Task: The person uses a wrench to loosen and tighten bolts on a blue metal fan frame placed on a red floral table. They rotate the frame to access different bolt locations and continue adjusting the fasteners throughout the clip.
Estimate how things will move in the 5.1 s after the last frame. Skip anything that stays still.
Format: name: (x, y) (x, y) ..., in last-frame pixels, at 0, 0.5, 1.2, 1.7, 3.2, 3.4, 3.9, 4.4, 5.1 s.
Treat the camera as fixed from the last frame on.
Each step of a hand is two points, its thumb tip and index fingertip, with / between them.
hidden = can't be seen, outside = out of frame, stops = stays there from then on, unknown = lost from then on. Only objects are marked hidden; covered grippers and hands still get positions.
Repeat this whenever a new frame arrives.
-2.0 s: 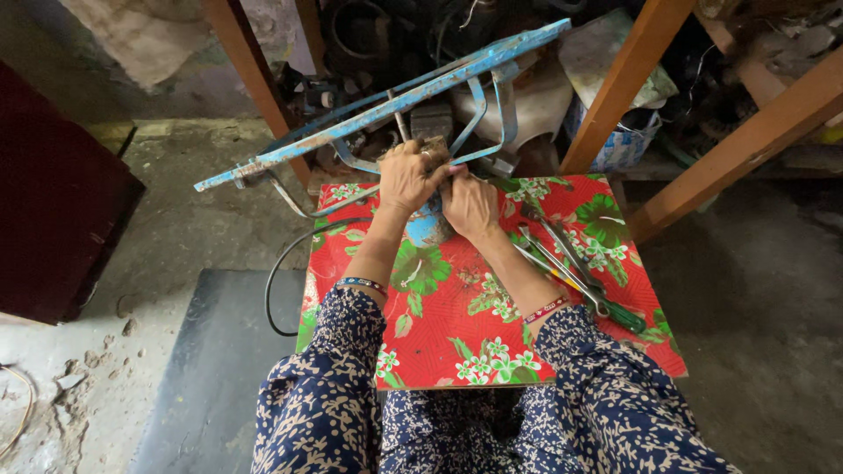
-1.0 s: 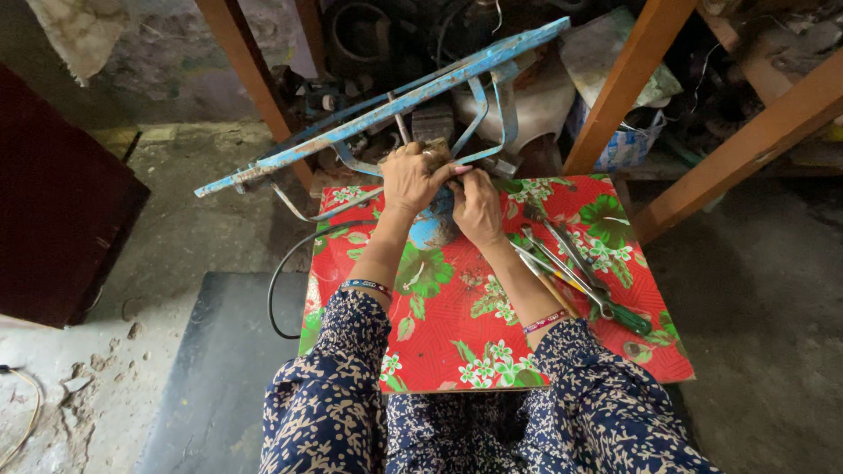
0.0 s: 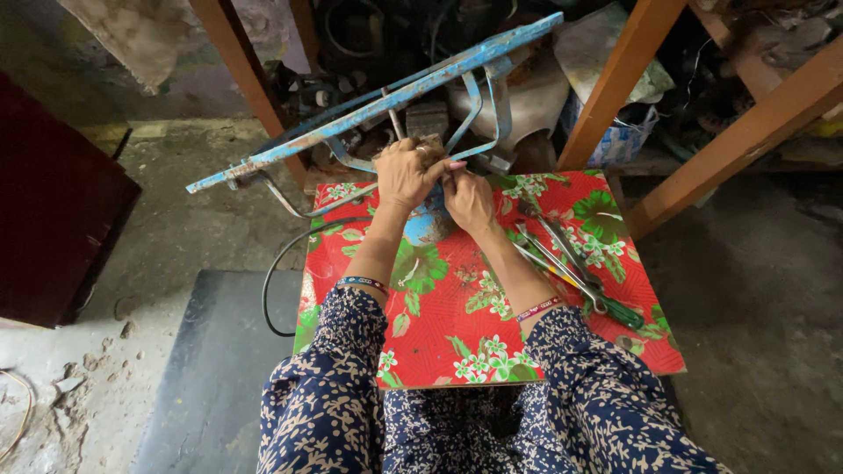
steel ring wrench: (562, 244) (562, 244) (562, 244) (562, 244) (562, 244) (562, 244) (572, 252) (569, 239) (509, 210)
left hand: (454, 163)/(442, 152) (455, 164)/(441, 153) (457, 164)/(440, 153) (457, 164)/(441, 153) (444, 215)/(412, 184) (457, 244)/(425, 208) (458, 252)/(432, 213) (450, 249)/(431, 211) (451, 247)/(435, 211)
right hand: (445, 174)/(449, 172) (438, 183)/(456, 168) (447, 179)/(453, 172) (446, 177)/(455, 170) (448, 174)/(453, 174) (443, 174)/(455, 179) (553, 248)/(568, 244) (561, 235)/(565, 232) (484, 200)/(484, 198)

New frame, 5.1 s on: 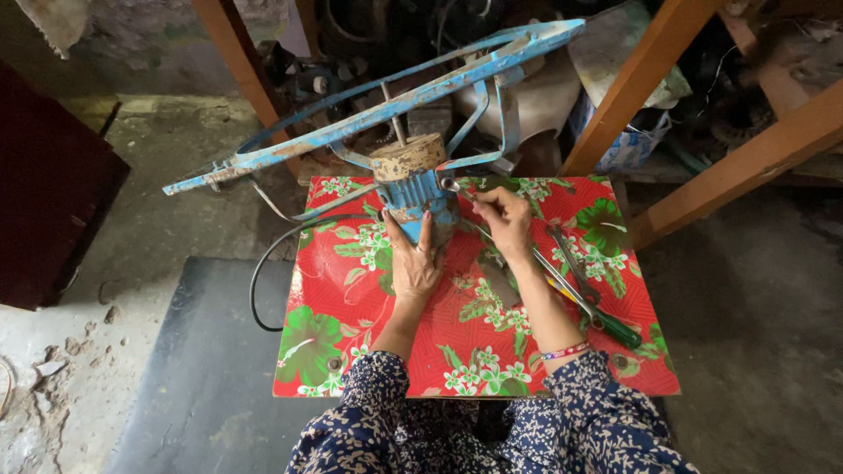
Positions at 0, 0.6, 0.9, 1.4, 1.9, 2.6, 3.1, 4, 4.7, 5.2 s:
steel ring wrench: (501, 219) (536, 214) (553, 241) (553, 258) stops
long steel offset ring wrench: (561, 280) (561, 280) (561, 280) (558, 269) (501, 203) (496, 187) (443, 266) (504, 208) (494, 196) (481, 240)
right hand: (477, 203)/(477, 201) (516, 205)/(515, 205) (527, 225)/(531, 218) (539, 245)/(538, 245) (477, 186)/(478, 197) (474, 184)/(480, 198) (458, 204)/(445, 225) (479, 184)/(486, 196) (474, 178)/(473, 174) (465, 192)/(473, 212)

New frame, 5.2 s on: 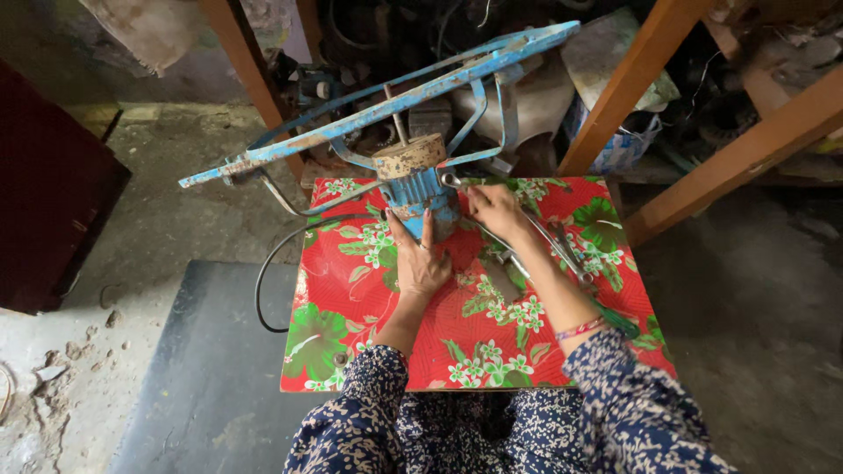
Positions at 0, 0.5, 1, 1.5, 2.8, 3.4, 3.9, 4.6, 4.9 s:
long steel offset ring wrench: (490, 221) (429, 245) (447, 253) (508, 205) (499, 192) (478, 216) (430, 244) (502, 195) (501, 184)
right hand: (467, 189)/(475, 209) (447, 204)/(433, 225) (454, 219)/(446, 236) (478, 185)/(479, 189) (466, 179)/(475, 194) (463, 189)/(461, 212) (447, 199)/(432, 222) (473, 180)/(473, 189) (467, 181)/(473, 189)

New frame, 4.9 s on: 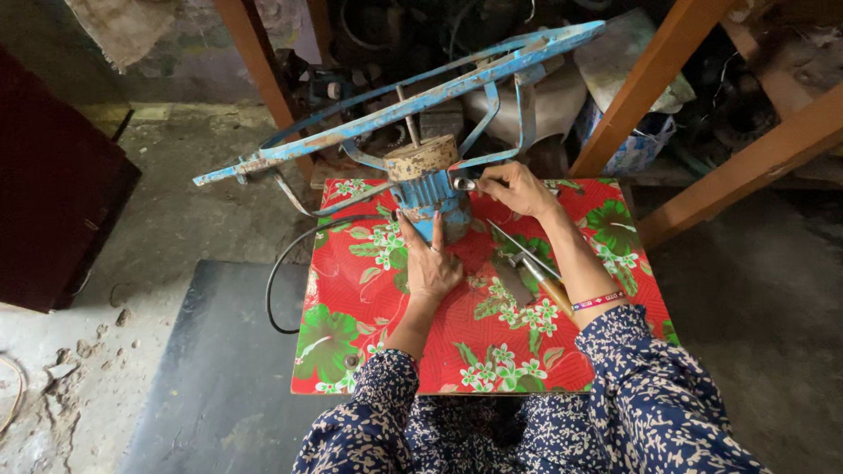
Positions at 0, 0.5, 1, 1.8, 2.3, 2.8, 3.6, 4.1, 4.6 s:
long steel offset ring wrench: (514, 188) (512, 175) (504, 206) (458, 252) (491, 239) (512, 199) (508, 196) (493, 221) (481, 228)
right hand: (480, 185)/(485, 194) (480, 180)/(477, 179) (475, 188)/(483, 199) (467, 199)/(452, 222) (482, 202)/(473, 223) (477, 187)/(478, 190) (474, 184)/(480, 186) (473, 189)/(473, 204) (472, 191)/(464, 213)

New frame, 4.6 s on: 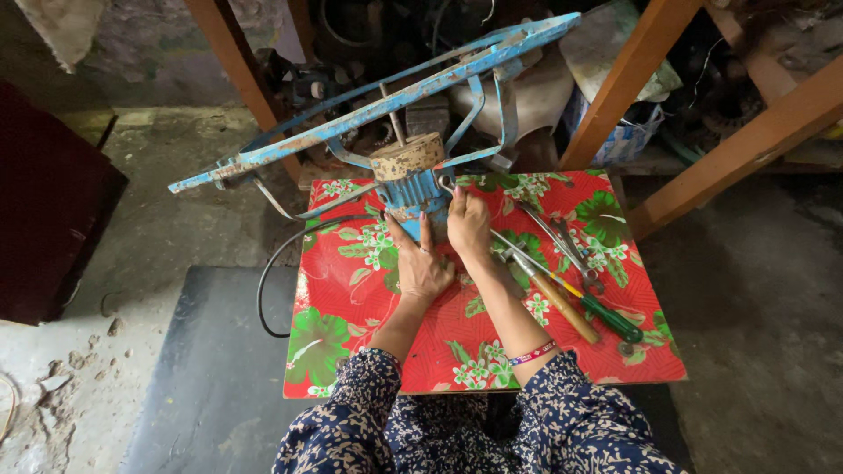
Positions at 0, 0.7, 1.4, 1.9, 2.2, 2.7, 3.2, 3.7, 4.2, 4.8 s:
long steel offset ring wrench: (470, 224) (462, 231) (474, 238) (499, 190) (504, 172) (501, 175) (502, 192) (494, 197) stops
left hand: (451, 260)/(419, 212) (454, 253)/(420, 212) (450, 255)/(421, 211) (448, 255)/(424, 213) (450, 257)/(423, 213) (450, 254)/(422, 212) (454, 256)/(423, 209) (457, 256)/(424, 208) (460, 257)/(424, 209) (442, 200)/(425, 172)
right hand: (459, 187)/(452, 209) (457, 187)/(446, 212) (471, 187)/(460, 214) (462, 183)/(470, 189) (463, 177)/(455, 170) (460, 175)/(449, 169) (460, 178)/(470, 182) (453, 188)/(466, 183) stops

